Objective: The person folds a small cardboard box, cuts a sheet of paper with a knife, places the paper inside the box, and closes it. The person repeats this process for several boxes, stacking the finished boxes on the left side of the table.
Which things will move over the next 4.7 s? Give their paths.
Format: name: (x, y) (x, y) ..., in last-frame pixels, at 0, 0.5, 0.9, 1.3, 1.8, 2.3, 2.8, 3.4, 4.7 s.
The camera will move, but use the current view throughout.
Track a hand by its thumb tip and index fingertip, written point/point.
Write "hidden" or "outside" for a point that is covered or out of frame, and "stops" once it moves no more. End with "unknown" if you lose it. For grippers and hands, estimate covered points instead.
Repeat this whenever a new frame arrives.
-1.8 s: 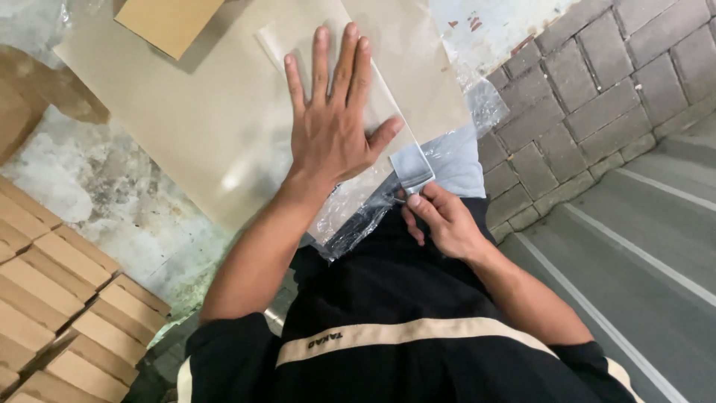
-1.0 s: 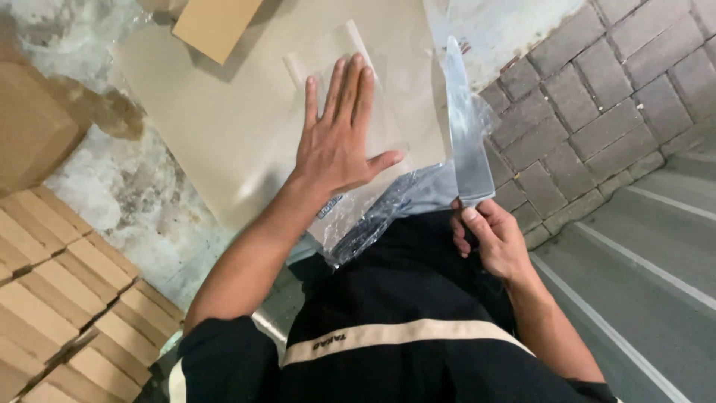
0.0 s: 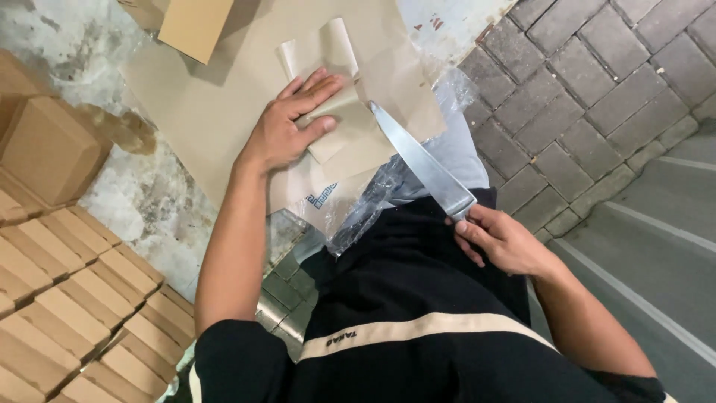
large kitchen knife with black handle: (442, 188) (429, 182) (404, 162) (404, 144) (401, 139) (407, 125) (505, 33) (457, 156) (405, 172)
small beige liner paper: (332, 98) (333, 95) (349, 117) (358, 110) (358, 116) (357, 116) (350, 120) (280, 128) (301, 99)
left hand: (336, 120)/(341, 81) (329, 116)/(347, 92) (373, 94)/(358, 36) (386, 93)/(352, 21) (386, 93)/(353, 22) (385, 96)/(353, 23) (321, 67)/(318, 22) (314, 178)/(287, 168) (374, 126)/(331, 77)
right hand: (460, 223)/(452, 231) (440, 214)/(438, 230) (401, 190)/(404, 206) (391, 175)/(393, 190) (392, 171)/(393, 184) (407, 161)/(416, 177) (506, 101)/(506, 110) (475, 207)/(462, 207) (412, 198)/(409, 208)

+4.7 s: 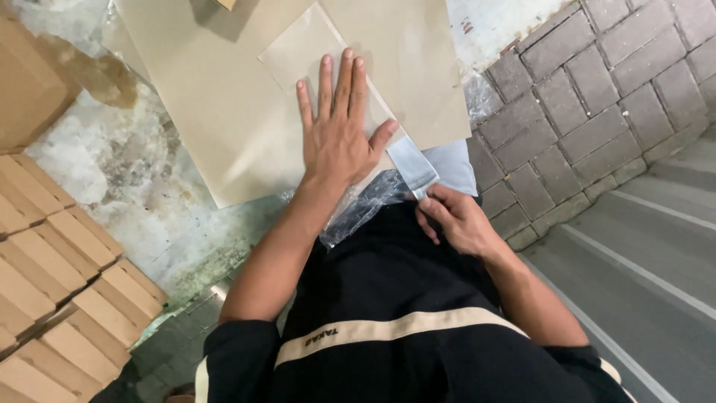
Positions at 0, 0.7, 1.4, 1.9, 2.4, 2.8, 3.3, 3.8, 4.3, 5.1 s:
large kitchen knife with black handle: (416, 172) (440, 151) (457, 203) (460, 212) (472, 201) (471, 206) (462, 208) (441, 199) (430, 183) (424, 153)
small beige liner paper: (324, 78) (334, 91) (343, 94) (347, 101) (350, 100) (345, 102) (348, 101) (376, 130) (389, 150) (377, 142)
left hand: (396, 120)/(359, 61) (401, 145)/(368, 76) (380, 161)/(368, 102) (368, 157)/(371, 102) (379, 190)/(376, 165) (364, 168)/(359, 170) (355, 156)/(349, 162) (390, 205)/(398, 184) (414, 125)/(403, 69) (415, 131)/(405, 73)
right hand: (421, 199)/(413, 209) (436, 183)/(430, 200) (468, 242)/(460, 249) (475, 249)/(468, 257) (479, 242)/(471, 250) (475, 247)/(467, 253) (474, 247)/(467, 258) (448, 237)/(438, 244) (416, 207)/(414, 222) (411, 194)/(405, 204)

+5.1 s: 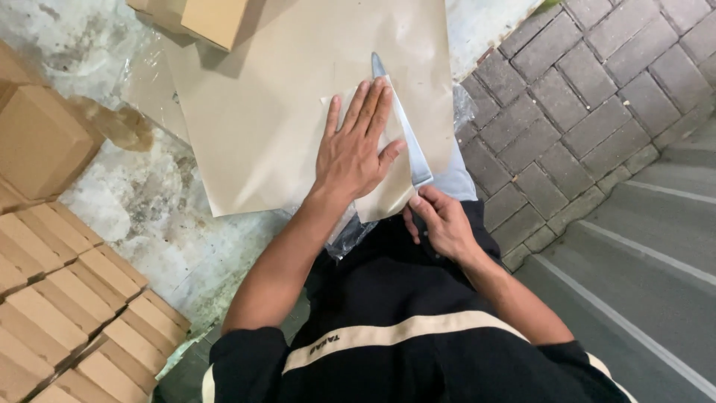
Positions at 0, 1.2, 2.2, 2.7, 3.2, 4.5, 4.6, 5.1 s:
large kitchen knife with black handle: (417, 162) hidden outside stops
small brown cardboard box: (204, 20) (204, 20) (204, 20) (222, 152) (218, 147) (207, 193) (211, 198) (235, 176)
small beige liner paper: (371, 157) (148, 142) (286, 146) (287, 155) (287, 152) hidden hidden hidden
left hand: (406, 143)/(389, 91) (100, 201)/(93, 202) (233, 170)/(225, 168) (273, 191)/(255, 168) (282, 187)/(260, 158) (279, 206)/(269, 186) (277, 207)/(269, 189) (263, 211)/(265, 194)
right hand: (409, 202)/(405, 212) outside (338, 175)/(326, 166) (324, 141)/(327, 133) (333, 143)/(320, 119) (362, 175)/(368, 136) (346, 168)/(350, 127) (344, 141)/(347, 135)

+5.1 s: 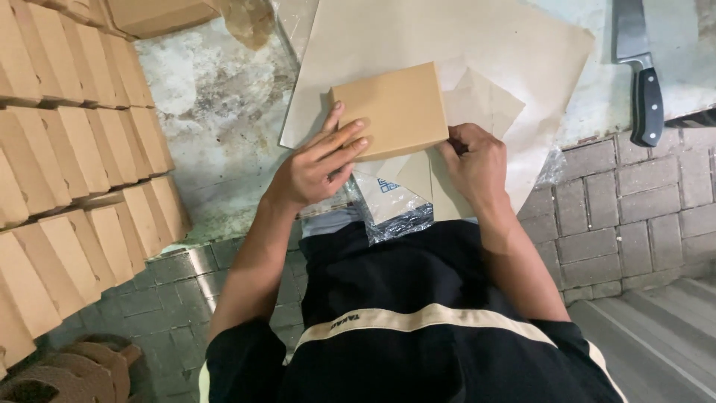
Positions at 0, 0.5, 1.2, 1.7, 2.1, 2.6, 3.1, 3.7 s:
small brown cardboard box: (389, 112) (390, 109) (282, 40) (265, 47) (273, 46) (406, 65) (414, 57) (412, 61)
left hand: (358, 157)/(373, 143) (367, 149)/(366, 143) (249, 96)/(235, 73) (241, 87)/(252, 64) (246, 82)/(263, 64) (375, 126)/(357, 92) (370, 101)/(354, 88) (354, 98)/(346, 64)
right hand: (440, 138)/(446, 134) (443, 151)/(452, 118) (332, 127)/(335, 100) (372, 164)/(374, 134) (346, 176)/(353, 132) (428, 111)/(464, 67) (435, 110)/(450, 74) (446, 112)/(444, 83)

